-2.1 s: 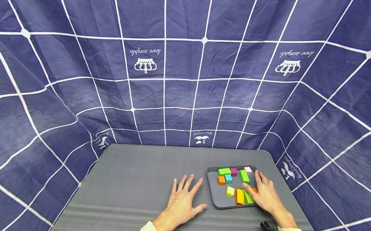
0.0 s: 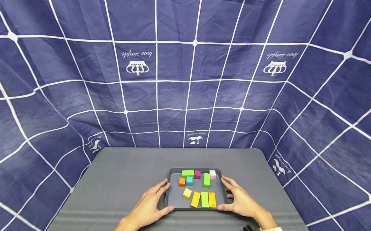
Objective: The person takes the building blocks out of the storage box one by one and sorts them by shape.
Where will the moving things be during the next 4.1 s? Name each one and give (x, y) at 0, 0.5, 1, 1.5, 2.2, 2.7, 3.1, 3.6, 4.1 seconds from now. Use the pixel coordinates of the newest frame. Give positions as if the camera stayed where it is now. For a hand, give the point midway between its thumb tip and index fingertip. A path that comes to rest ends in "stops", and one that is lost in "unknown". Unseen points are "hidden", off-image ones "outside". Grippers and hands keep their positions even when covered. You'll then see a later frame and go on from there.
gray plastic tray: (196, 189) (190, 189) (187, 188) stops
green rectangular block: (207, 180) (207, 180) (207, 180) (207, 180) (207, 180) (207, 180) (195, 167) (196, 167) (191, 164)
left hand: (169, 200) (162, 200) (159, 199) (172, 186) (195, 179) (197, 180) (197, 182) (197, 182) (192, 180)
right hand: (218, 195) (212, 194) (209, 192) stops

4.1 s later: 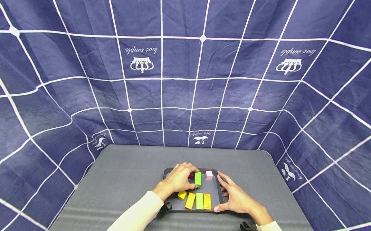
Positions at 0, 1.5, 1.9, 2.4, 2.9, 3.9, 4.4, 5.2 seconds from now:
green rectangular block: (198, 179) (162, 172) (155, 174) stops
left hand: (196, 182) (159, 175) (152, 177) (153, 179) (154, 178) (174, 185) (188, 202) (190, 205)

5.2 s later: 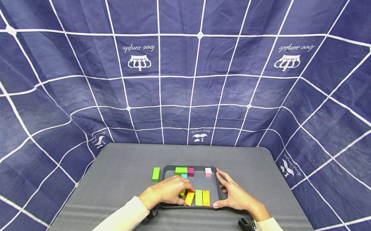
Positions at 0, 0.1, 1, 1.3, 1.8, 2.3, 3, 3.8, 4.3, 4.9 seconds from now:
orange rectangular block: (190, 198) (190, 198) (187, 195) (186, 193) (182, 190) (173, 185) (157, 178) (148, 172) stops
left hand: (189, 202) (189, 202) (186, 198) (185, 196) (181, 193) (171, 188) (155, 180) (145, 174) stops

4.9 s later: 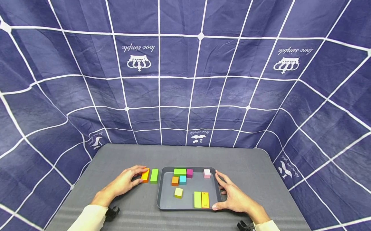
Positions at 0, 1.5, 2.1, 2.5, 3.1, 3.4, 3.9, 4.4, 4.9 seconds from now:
left hand: (142, 177) (167, 178) (189, 191) (198, 200) (198, 198) (199, 200) (199, 201) (199, 200) (197, 198)

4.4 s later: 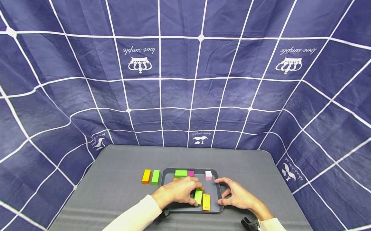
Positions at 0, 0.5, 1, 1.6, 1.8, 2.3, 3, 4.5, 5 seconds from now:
lime green rectangular block: (198, 197) (196, 195) (193, 191) (185, 186) (181, 184) (174, 180) (163, 176) (138, 173) (137, 174)
left hand: (199, 202) (197, 200) (194, 195) (185, 188) (181, 186) (173, 182) (162, 177) (136, 174) (135, 175)

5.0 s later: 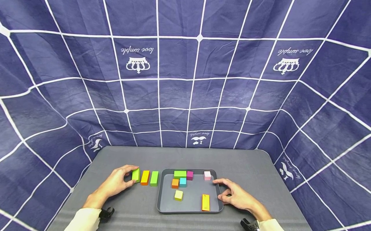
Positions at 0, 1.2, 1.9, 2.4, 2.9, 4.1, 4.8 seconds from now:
left hand: (134, 177) (134, 178) (142, 174) (158, 180) (176, 187) (208, 203) (206, 203)

